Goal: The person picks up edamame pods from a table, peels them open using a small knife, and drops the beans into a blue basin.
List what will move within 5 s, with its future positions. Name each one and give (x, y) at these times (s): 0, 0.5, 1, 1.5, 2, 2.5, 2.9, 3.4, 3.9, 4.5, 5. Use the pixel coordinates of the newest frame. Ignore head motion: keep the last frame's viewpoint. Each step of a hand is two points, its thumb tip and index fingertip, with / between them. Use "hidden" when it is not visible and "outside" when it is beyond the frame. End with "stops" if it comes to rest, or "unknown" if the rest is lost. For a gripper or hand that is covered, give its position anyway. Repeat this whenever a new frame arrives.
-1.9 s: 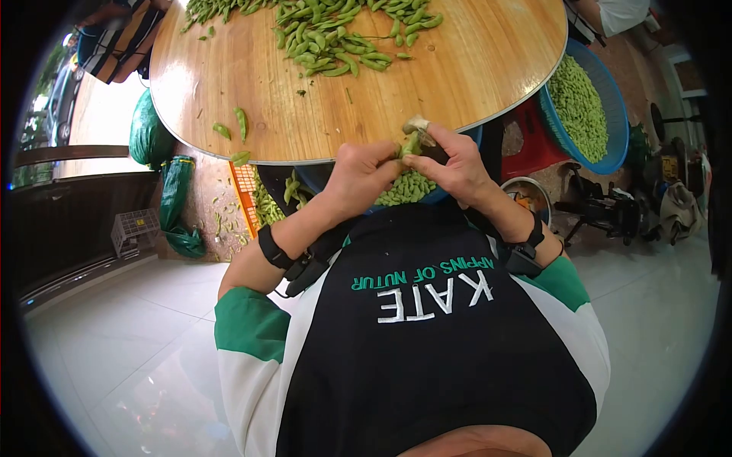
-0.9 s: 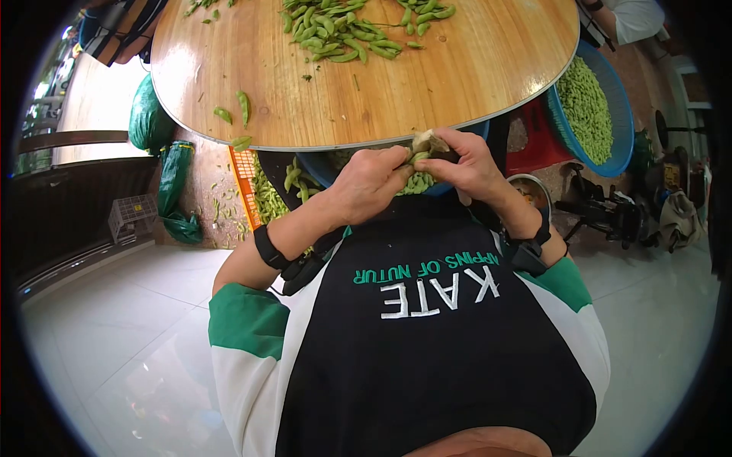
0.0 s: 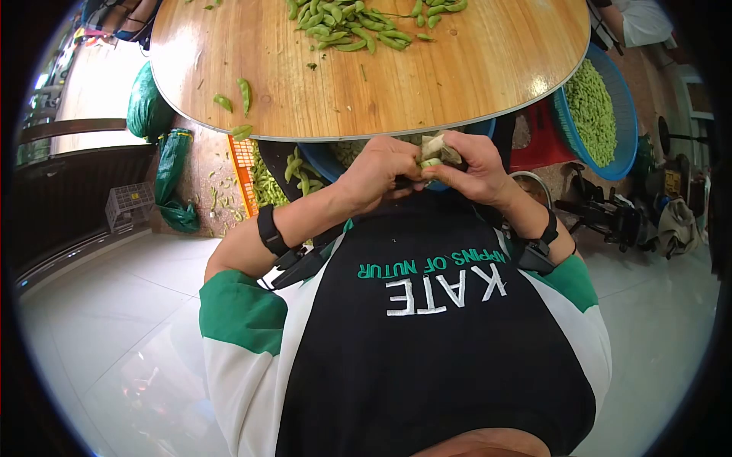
small knife with cream handle: (459, 186) (457, 191) (450, 183) (442, 174) (435, 166) (454, 176) (457, 172) (462, 181) (459, 181) (459, 175) (456, 172)
green edamame pod: (428, 165) (422, 176) (414, 171) (413, 177) (244, 107) (258, 95) (270, 86) stops
green edamame pod: hidden hidden hidden hidden hidden (308, 29) (415, 96) (422, 106) (418, 112) (422, 100) (426, 90)
left hand: (419, 175)/(415, 182) (412, 173)/(403, 172) (401, 172)/(396, 178) (396, 179)/(393, 191) (216, 106)/(220, 85) (310, 35)/(304, 27) (406, 111)/(409, 111) (411, 119)/(415, 114) (405, 115)/(410, 108) (417, 113)/(409, 107) (414, 95)/(412, 90)
right hand: (427, 175)/(438, 162) (421, 155)/(427, 163) (420, 169)/(425, 159) (418, 172)/(423, 162) (414, 177)/(409, 166) (452, 127)/(434, 133) (444, 114)/(417, 98) (444, 125)/(416, 118) (441, 123)/(417, 118) (446, 111)/(422, 103) (447, 103)/(427, 108)

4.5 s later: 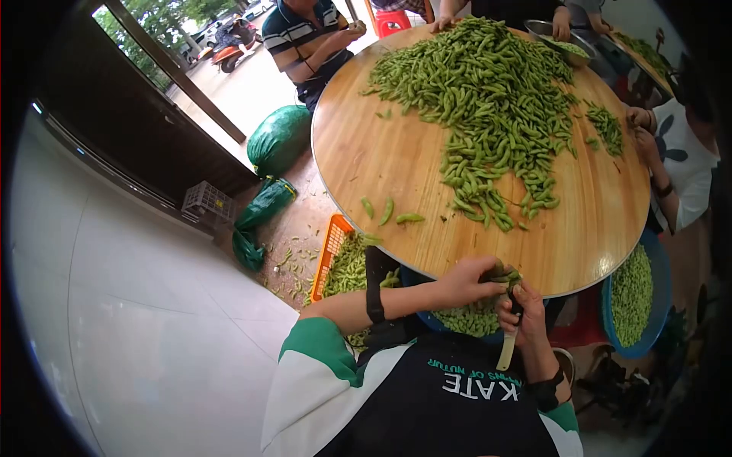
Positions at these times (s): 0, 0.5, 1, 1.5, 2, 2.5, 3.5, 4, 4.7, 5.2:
small knife with cream handle: (511, 331) (510, 329) (521, 323) (523, 310) (514, 330) (508, 332) (529, 324) (520, 326) (528, 313) (594, 348)
green edamame pod: (508, 276) (513, 271) (507, 285) (501, 291) (495, 297) (495, 293) (496, 285) hidden hidden hidden
left hand: (501, 283)/(498, 278) (505, 272)/(504, 268) (499, 289)/(496, 287) (490, 290)/(494, 289) (484, 296)/(482, 292) (486, 293)/(493, 290) (485, 282)/(497, 278) (442, 211)/(443, 205) (459, 262)/(458, 257) (455, 182)/(459, 169)
right hand: (519, 288)/(507, 278) (522, 283)/(508, 283) (512, 288)/(516, 279) (511, 306)/(510, 296) (501, 300)/(498, 301) (503, 296)/(498, 299) (490, 324)/(492, 313) (483, 321)/(484, 306) (555, 273)/(542, 278) (656, 327)/(652, 345)

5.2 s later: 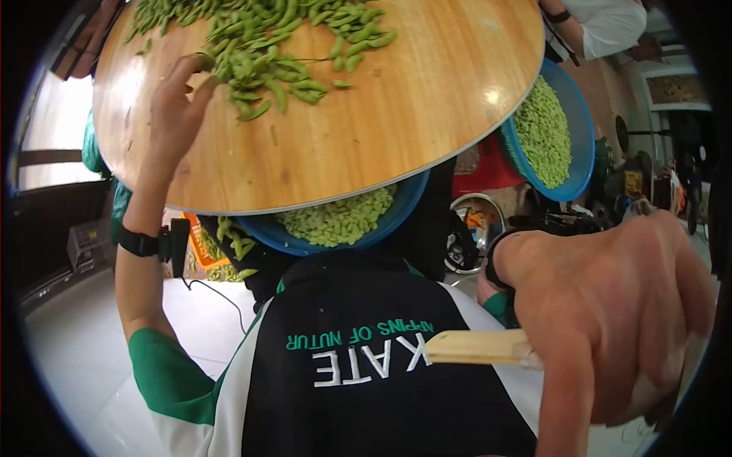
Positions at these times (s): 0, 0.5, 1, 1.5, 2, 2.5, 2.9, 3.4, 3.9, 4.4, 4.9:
small knife with cream handle: (524, 348) (559, 353) (431, 219) (356, 250) (350, 252) (370, 248) (363, 263) (367, 249) (381, 253) (365, 251) (363, 252)
green edamame pod: hidden (214, 40) (236, 72) (300, 157) (293, 170) (317, 177) (309, 176) (311, 185) (317, 198) (327, 201) (328, 200)
left hand: (210, 79)/(209, 60) (220, 39)/(219, 37) (227, 83)/(235, 70) (290, 162)/(298, 163) (292, 179)/(297, 167) (306, 188)/(317, 177) (302, 189)/(296, 178) (300, 182)/(308, 188) (299, 196)/(302, 195) (311, 216)/(313, 198) (321, 221)/(310, 210)
right hand: (677, 348)/(657, 368) (662, 249)/(637, 296) (464, 113)/(386, 100) (330, 186)/(303, 157) (327, 195)/(303, 193) (342, 194)/(309, 179) (341, 186)/(309, 179) (334, 203)/(314, 175) (332, 217)/(331, 202) (332, 208)/(325, 206) (332, 205)/(332, 209)

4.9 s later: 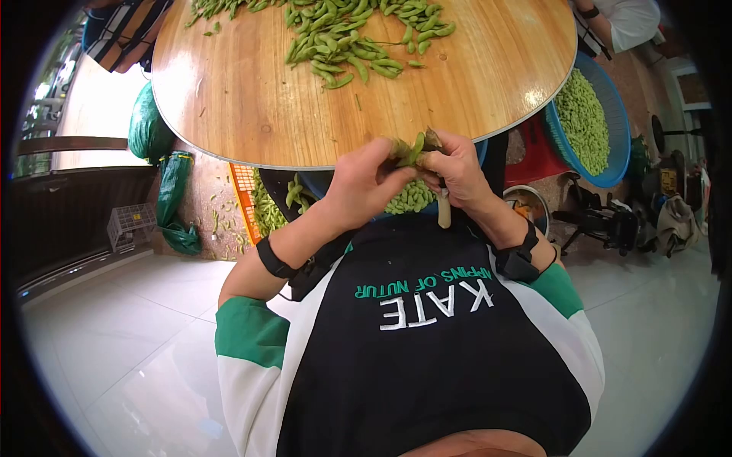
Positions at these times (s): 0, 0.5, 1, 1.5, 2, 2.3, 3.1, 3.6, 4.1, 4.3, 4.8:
small knife with cream handle: (443, 197) (445, 181) (450, 156) (445, 154) (452, 158) (451, 162) (435, 190) (434, 188) (448, 195) stops
green edamame pod: (414, 150) (281, 152) hidden hidden hidden hidden hidden hidden hidden hidden hidden
green edamame pod: hidden hidden hidden hidden (292, 59) (298, 57) (393, 120) (395, 127) (409, 130) (402, 132) (411, 137)
left hand: (407, 167)/(398, 158) (268, 151)/(273, 134) (146, 281)/(201, 239) (203, 327)/(181, 343) (281, 50)/(275, 46) (290, 64)/(282, 62) (388, 134)/(387, 123) (387, 137)/(382, 129) (395, 138)/(397, 137) (392, 143)/(382, 134) (394, 136)/(404, 150)
right hand: (417, 154)/(416, 158) (415, 188)/(405, 181) (449, 113)/(437, 110) (439, 114)/(429, 112) (446, 112)/(429, 100) (440, 112)/(424, 94) (416, 137)/(388, 123) (411, 141)/(389, 134) (430, 134)/(403, 134) (426, 133)/(399, 131) (430, 142)/(404, 136)

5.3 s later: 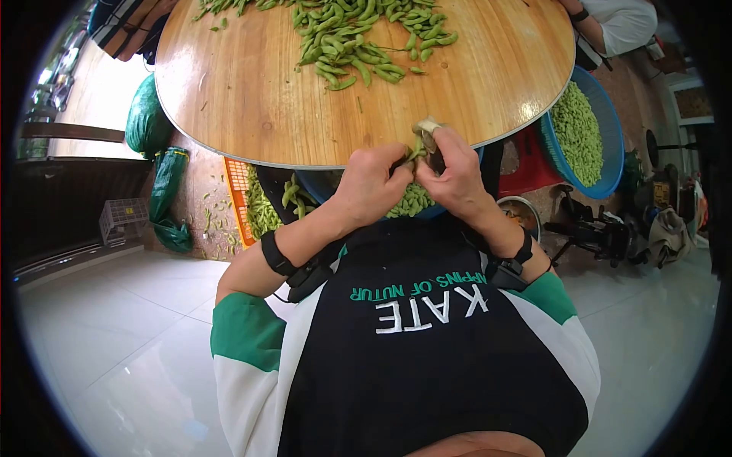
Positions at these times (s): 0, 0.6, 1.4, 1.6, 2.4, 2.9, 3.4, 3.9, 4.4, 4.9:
small knife with cream handle: (437, 163) (439, 183) (439, 196) (438, 192) (423, 191) (435, 196) (437, 205) (439, 162) (421, 175) (425, 185)
green edamame pod: (416, 151) (383, 177) hidden hidden hidden hidden hidden hidden hidden hidden
green edamame pod: hidden hidden (312, 63) (312, 63) (381, 126) (396, 128) (403, 131) (405, 144) (399, 162) (394, 167)
left hand: (402, 165)/(399, 163) (373, 187)/(389, 183) (305, 58)/(304, 53) (307, 61)/(302, 56) (374, 131)/(372, 131) (384, 132)/(385, 130) (392, 133)/(392, 134) (396, 158)/(400, 155) (392, 177)/(393, 175) (388, 174)/(390, 180)
right hand: (422, 159)/(426, 132) (423, 182)/(418, 166) (420, 157)/(402, 141) (419, 153)/(402, 135) (403, 146)/(381, 131) (417, 141)/(394, 126) (420, 146)/(401, 135) (412, 160)/(417, 131) (410, 176)/(415, 154) (410, 182)/(415, 163)

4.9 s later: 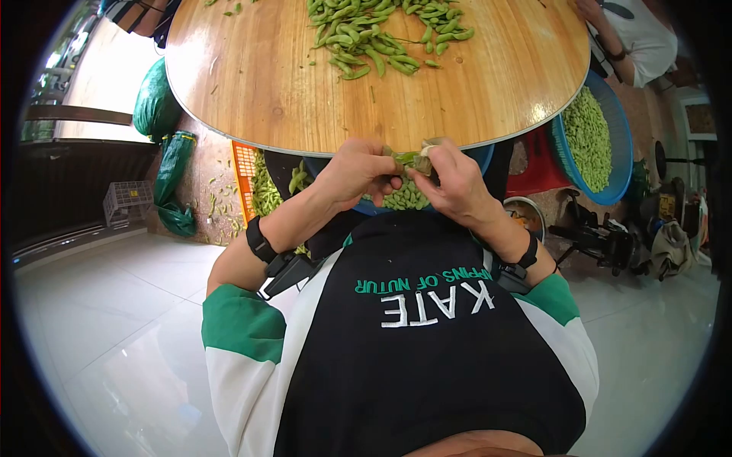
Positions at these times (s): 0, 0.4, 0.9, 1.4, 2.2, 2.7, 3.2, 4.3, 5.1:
small knife with cream handle: (435, 178) (441, 174) (427, 178) (428, 178) (440, 170) (449, 192) (448, 189) (456, 199) (461, 209)
green edamame pod: hidden hidden hidden hidden (335, 60) (332, 53) (411, 114) (421, 120) (426, 130)
left hand: (398, 165)/(399, 171) (401, 163)/(397, 173) (402, 172)/(399, 175) (391, 181)/(396, 178) (338, 72)/(326, 72) (330, 61)/(316, 58) (406, 127)/(402, 123) (405, 134)/(397, 129) (417, 150)/(404, 143)
right hand: (420, 174)/(426, 155) (420, 172)/(425, 155) (416, 177)/(417, 162) (411, 176)/(416, 160) (418, 171)/(412, 149) (426, 151)/(412, 140) (437, 131)/(412, 122) (444, 131)/(415, 119) (451, 142)/(418, 125)

